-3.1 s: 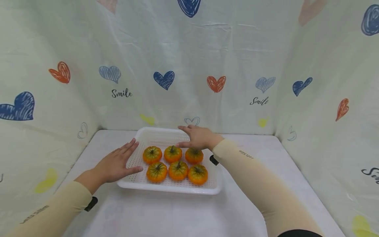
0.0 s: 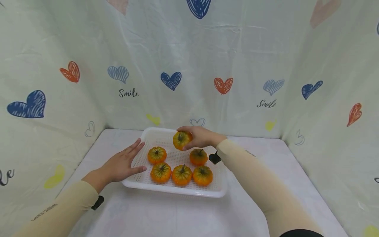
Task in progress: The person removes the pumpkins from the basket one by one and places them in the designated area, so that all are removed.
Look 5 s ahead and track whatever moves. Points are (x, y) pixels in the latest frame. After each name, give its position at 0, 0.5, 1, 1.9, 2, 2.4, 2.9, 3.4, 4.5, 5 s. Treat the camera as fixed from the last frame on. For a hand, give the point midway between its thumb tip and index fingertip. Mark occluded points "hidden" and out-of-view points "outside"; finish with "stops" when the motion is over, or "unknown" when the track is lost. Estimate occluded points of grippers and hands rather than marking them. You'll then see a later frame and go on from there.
small orange pumpkin: (182, 140) (210, 128) (234, 129) (231, 150) stops
right hand: (178, 141) (207, 127) (232, 129) (228, 150) (228, 150) (229, 150) (229, 150) (232, 151) (190, 138) (187, 151)

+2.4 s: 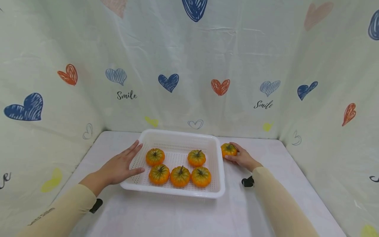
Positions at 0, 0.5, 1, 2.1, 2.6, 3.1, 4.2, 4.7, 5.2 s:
small orange pumpkin: (197, 158) (197, 158) (197, 158) (197, 158) (194, 159) (181, 161) (181, 159) stops
right hand: (227, 151) (227, 150) (230, 152) (188, 139) (186, 152) (179, 154) (178, 160) (178, 161) (179, 157)

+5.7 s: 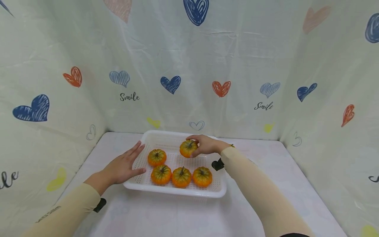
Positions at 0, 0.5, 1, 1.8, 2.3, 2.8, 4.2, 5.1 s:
small orange pumpkin: (189, 149) (199, 142) (210, 138) (234, 138) (245, 144) (250, 148) (247, 153) (247, 153)
right hand: (186, 149) (196, 142) (208, 138) (233, 138) (244, 144) (249, 147) (248, 153) (247, 154)

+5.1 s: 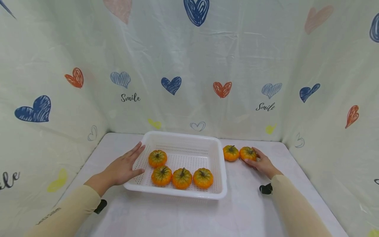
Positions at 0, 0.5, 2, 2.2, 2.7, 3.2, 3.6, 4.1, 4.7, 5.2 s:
right hand: (249, 155) (249, 155) (265, 143) (258, 131) (201, 126) (172, 138) (164, 146) (159, 152) (157, 157) (155, 159)

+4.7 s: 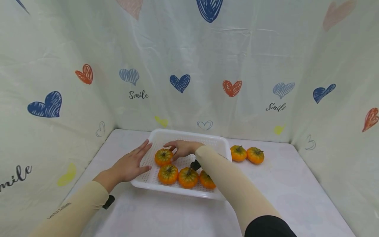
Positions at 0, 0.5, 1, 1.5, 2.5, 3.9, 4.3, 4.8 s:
small orange pumpkin: (164, 157) (164, 159) (163, 159) (168, 155) (195, 141) (252, 151) (266, 152) (273, 152)
right hand: (164, 155) (162, 157) (161, 159) (165, 155) (191, 141) (252, 150) (266, 150) (274, 150)

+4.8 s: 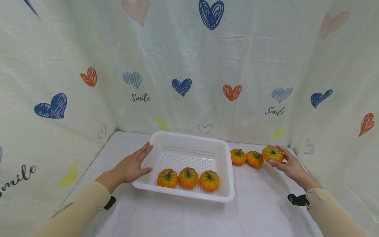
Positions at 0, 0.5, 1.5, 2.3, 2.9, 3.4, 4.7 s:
small orange pumpkin: (272, 155) (275, 156) (273, 163) stops
right hand: (274, 153) (275, 156) (276, 162) stops

